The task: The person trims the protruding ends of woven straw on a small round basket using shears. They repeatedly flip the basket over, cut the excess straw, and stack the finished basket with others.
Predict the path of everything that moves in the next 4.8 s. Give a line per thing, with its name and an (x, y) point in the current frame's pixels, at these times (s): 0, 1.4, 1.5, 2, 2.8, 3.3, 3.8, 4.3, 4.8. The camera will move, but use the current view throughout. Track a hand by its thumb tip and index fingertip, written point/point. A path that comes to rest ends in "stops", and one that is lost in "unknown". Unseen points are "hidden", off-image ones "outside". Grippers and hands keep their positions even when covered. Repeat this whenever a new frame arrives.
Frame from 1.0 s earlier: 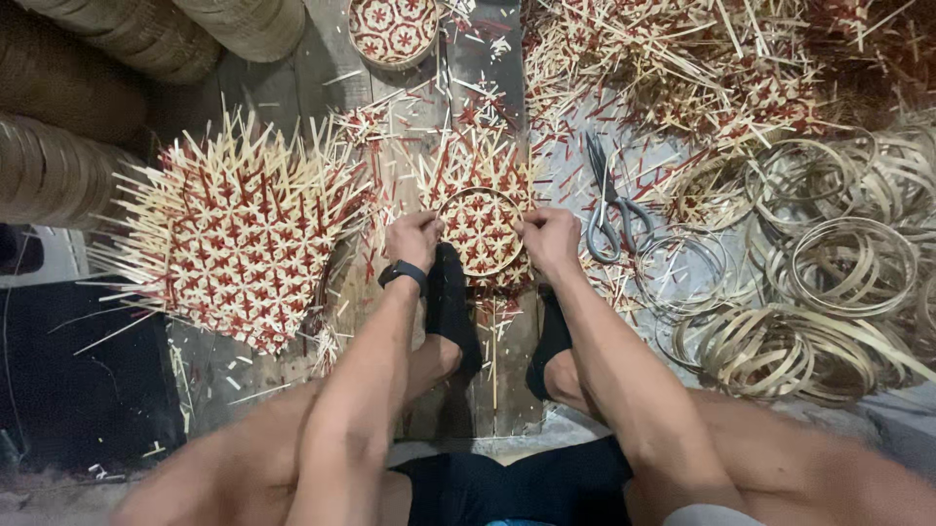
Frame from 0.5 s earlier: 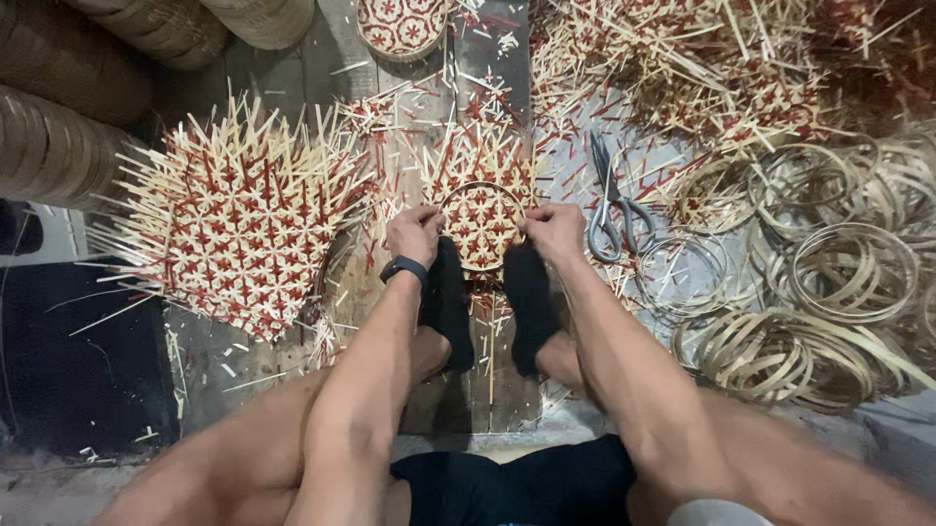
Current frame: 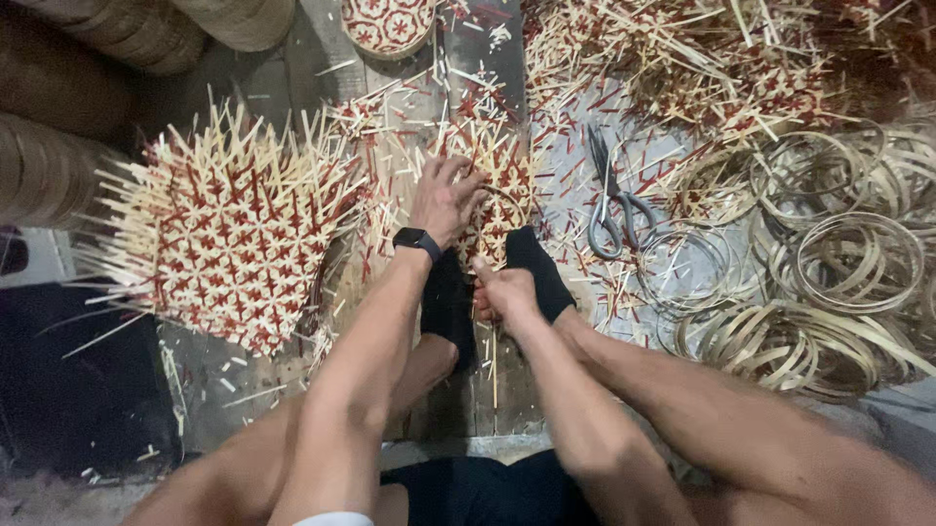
small red and cream woven straw basket: (488, 219) (474, 228) (471, 231) (480, 220) (483, 237) (486, 210) (487, 210) (486, 213) (481, 219)
metal shears: (608, 194) (608, 194) (608, 194) (608, 194) (608, 194) (608, 235) (560, 237) (554, 209) (555, 211)
round wooden mold: hidden hidden hidden hidden (481, 238) (484, 214) (486, 213) (485, 216) (481, 222)
left hand: (481, 195)/(482, 176) (421, 182)/(415, 178) (436, 209)/(428, 218) (452, 211)/(438, 210) (484, 257)/(461, 218) (507, 238)/(487, 201) (515, 228)/(470, 193) (513, 233)/(474, 191) (492, 248)/(480, 197)
right hand: (476, 262)/(479, 288) (456, 181)/(474, 188) (449, 188)/(473, 193) (554, 111)/(561, 115) (625, 252)/(645, 238) (601, 282)/(608, 270) (554, 265)/(581, 252) (570, 231)/(593, 211) (577, 227)/(592, 209)

